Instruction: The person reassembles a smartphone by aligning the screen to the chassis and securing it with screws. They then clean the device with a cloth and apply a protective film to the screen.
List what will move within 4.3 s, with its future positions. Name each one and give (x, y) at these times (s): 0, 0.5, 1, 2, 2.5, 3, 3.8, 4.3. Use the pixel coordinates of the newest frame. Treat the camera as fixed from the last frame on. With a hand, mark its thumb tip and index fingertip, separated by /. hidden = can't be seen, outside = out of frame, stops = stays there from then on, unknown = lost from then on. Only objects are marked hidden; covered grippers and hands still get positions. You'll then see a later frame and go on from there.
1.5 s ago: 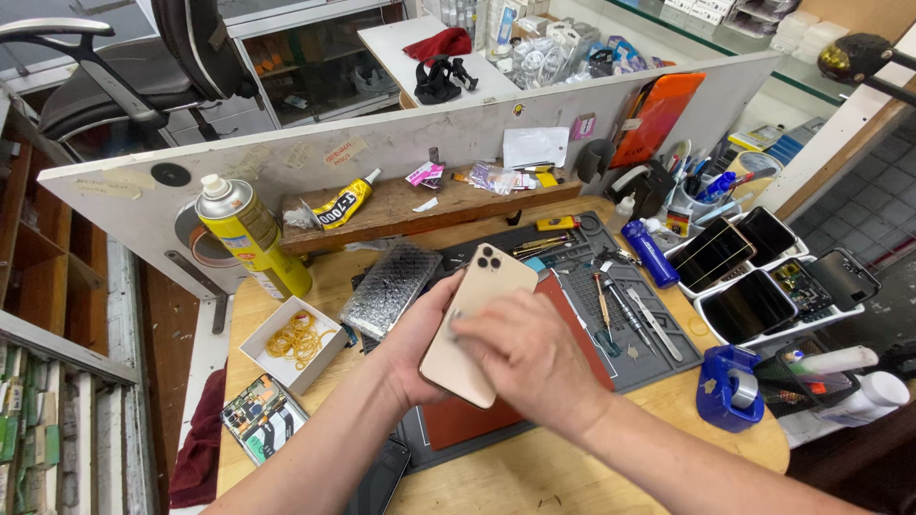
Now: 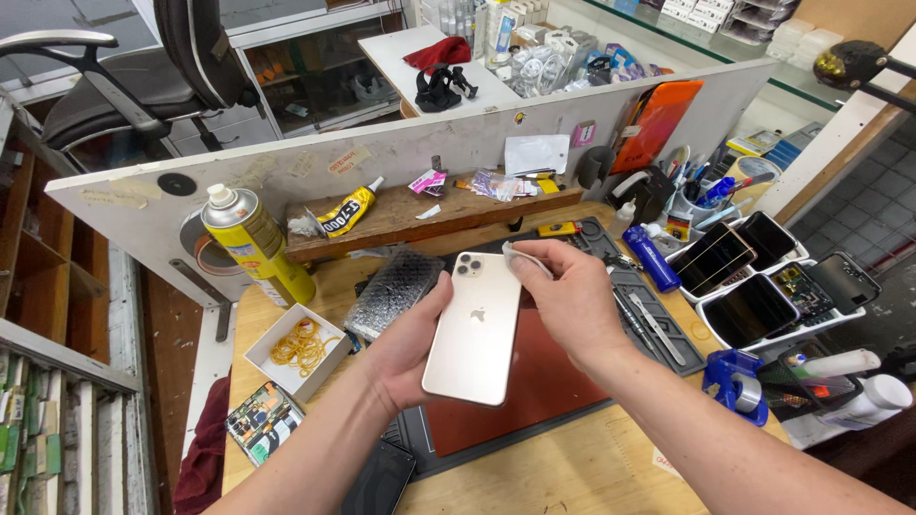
gold smartphone: (474, 328) (464, 316) (471, 321) (506, 324) (476, 322) (478, 322) (474, 310) (637, 341)
small white cleaning cloth: (512, 256) (456, 305) (436, 315) (502, 307) (562, 322) (443, 339) (540, 360) (540, 360)
left hand: (446, 272)/(506, 292) (462, 268)/(489, 300) (474, 280)/(493, 307) (511, 252)/(547, 288) (459, 261)/(510, 291) (459, 259)/(511, 290) (456, 267)/(486, 283) (628, 301)/(656, 313)
right hand: (517, 260)/(511, 253) (473, 319)/(464, 303) (456, 324)/(450, 305) (517, 323)/(517, 311) (560, 314)/(566, 310) (471, 350)/(459, 336) (559, 328)/(558, 303) (678, 342)/(696, 316)

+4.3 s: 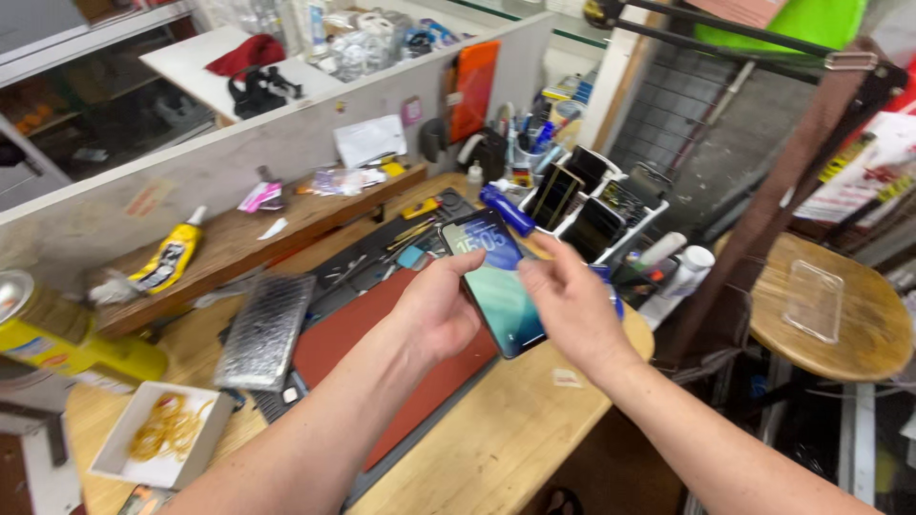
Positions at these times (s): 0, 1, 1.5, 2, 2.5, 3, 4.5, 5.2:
gold smartphone: (497, 283) (693, 294) (634, 291) (454, 289) (345, 307) (338, 304) (381, 307) (368, 311)
clear phone case: (813, 299) (773, 321) (834, 265) (511, 265) (377, 299) (360, 291) (370, 309) (357, 313)
left hand: (478, 251)/(505, 254) (679, 251)/(700, 265) (618, 248)/(644, 262) (422, 257)/(454, 261) (307, 283)/(346, 276) (300, 278)/(330, 270) (317, 276)/(327, 259) (317, 278)/(330, 275)
right hand: (525, 272)/(535, 245) (735, 355)/(730, 353) (789, 303)/(796, 306) (537, 309)/(537, 305) (429, 357)/(431, 354) (390, 315)/(389, 316) (428, 301)/(445, 312) (431, 272)/(424, 298)

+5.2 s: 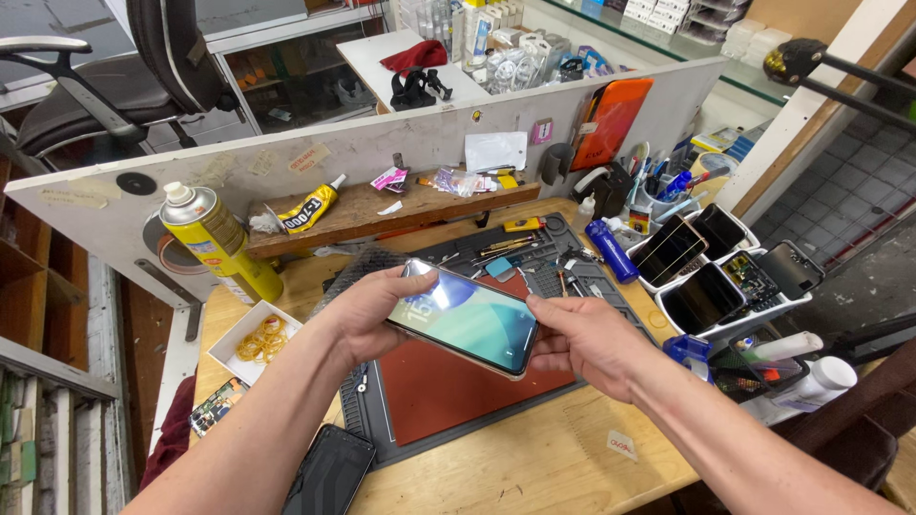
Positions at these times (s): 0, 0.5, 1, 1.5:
gold smartphone: (464, 316) (464, 304) (469, 298) (474, 301)
clear phone case: (462, 320) (464, 306) (469, 300) (474, 304)
left hand: (431, 272)/(442, 272) (425, 268)/(434, 268) (431, 263)/(441, 261) (437, 254)/(451, 254)
right hand: (533, 300)/(518, 322) (527, 305)/(505, 311) (524, 317)/(513, 314) (544, 285)/(524, 270)

